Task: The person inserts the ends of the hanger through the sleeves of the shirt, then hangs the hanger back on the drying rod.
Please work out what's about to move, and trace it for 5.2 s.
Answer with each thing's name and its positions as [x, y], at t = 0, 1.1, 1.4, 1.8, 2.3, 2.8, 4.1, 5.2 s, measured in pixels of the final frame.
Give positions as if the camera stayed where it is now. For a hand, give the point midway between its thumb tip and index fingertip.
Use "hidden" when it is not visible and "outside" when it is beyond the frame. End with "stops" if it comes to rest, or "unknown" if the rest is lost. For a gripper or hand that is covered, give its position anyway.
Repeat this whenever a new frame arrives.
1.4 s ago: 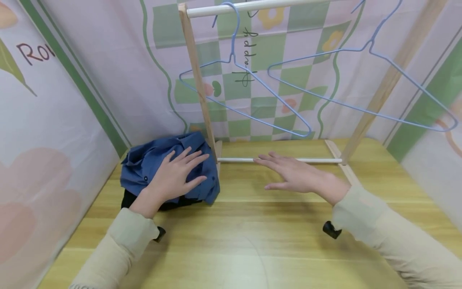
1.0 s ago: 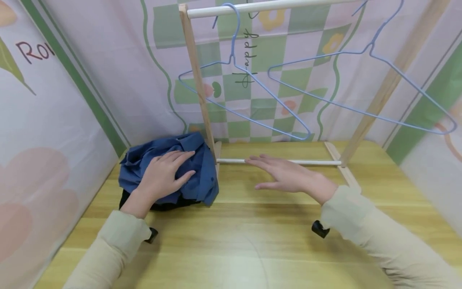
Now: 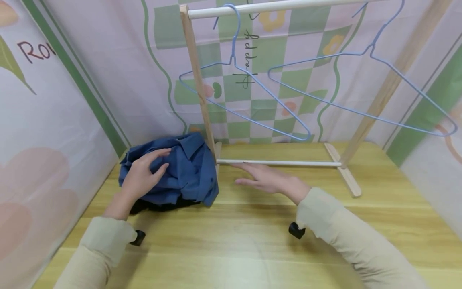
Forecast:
blue button-up shirt: [173, 169] [173, 169] [173, 169] [173, 169] [165, 171] [163, 171] stops
left hand: [179, 157] [147, 152] [135, 149] [127, 148] [132, 155] [141, 158] [140, 154] [142, 162]
right hand: [242, 172] [223, 166] [223, 164] [220, 164] [218, 163] [215, 163] [217, 159] [213, 161]

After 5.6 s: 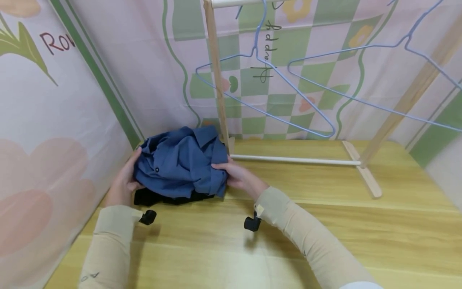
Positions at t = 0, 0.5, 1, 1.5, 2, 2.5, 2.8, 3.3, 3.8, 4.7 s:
blue button-up shirt: [181, 162] [180, 161] [180, 159] [178, 161] [180, 164] [186, 167] [194, 170] [210, 173] [227, 175] [261, 183]
left hand: [157, 151] [163, 161] [156, 155] [156, 159] [156, 164] [163, 169] [171, 169] [186, 170] [201, 165] [230, 174]
right hand: [225, 157] [223, 157] [224, 155] [221, 156] [221, 158] [228, 161] [235, 163] [250, 168] [266, 172] [301, 179]

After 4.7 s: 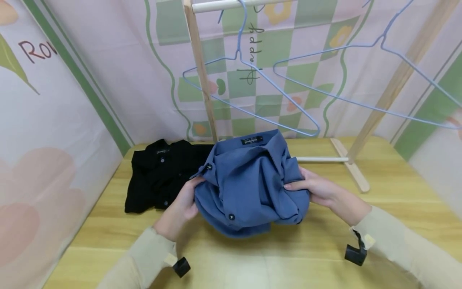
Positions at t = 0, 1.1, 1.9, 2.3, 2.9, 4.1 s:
blue button-up shirt: [251, 184] [270, 193] [272, 196] stops
left hand: [219, 176] [240, 192] [242, 193] [240, 189] [239, 192] [225, 182]
right hand: [289, 178] [310, 183] [315, 186] [316, 188] [317, 188] [325, 185]

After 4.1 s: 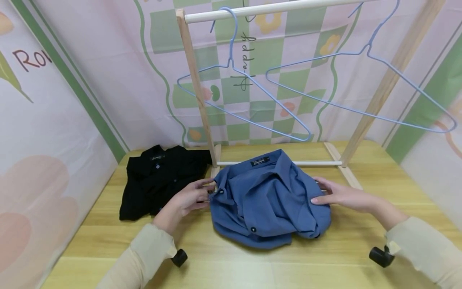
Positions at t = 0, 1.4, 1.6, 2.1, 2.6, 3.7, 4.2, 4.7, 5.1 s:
left hand: [220, 186] [236, 182] [238, 183] [237, 181] [241, 186] [232, 188] [233, 184] [225, 177] [233, 176]
right hand: [319, 188] [299, 164] [292, 164] [286, 172] [291, 180] [310, 177] [315, 178] [320, 175] [310, 176]

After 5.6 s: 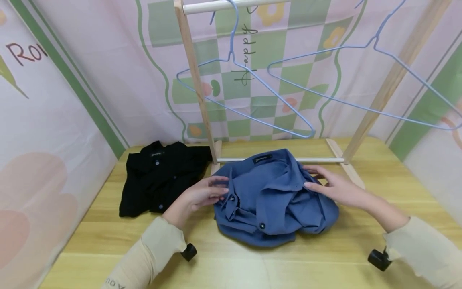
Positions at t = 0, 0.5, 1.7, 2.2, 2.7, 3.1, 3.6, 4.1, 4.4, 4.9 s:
left hand: [238, 184] [239, 186] [236, 176] [233, 174] [234, 185] [236, 177] [233, 177] [226, 190] [226, 179] [229, 187]
right hand: [314, 173] [309, 171] [310, 173] [328, 171] [316, 171] [311, 177] [319, 178] [323, 178] stops

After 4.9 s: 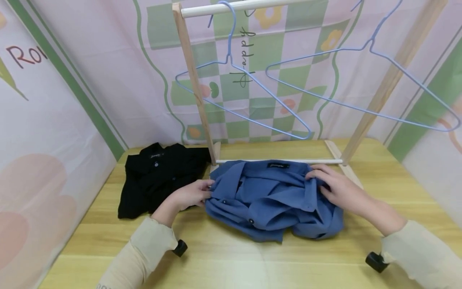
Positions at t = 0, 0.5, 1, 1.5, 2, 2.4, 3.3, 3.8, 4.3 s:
left hand: [227, 189] [228, 177] [243, 176] [242, 174] [240, 174] [235, 171] [231, 172] [226, 167] [226, 168]
right hand: [322, 182] [317, 180] [316, 180] [303, 192] [304, 191] [308, 189] [326, 173] [338, 166] [342, 169]

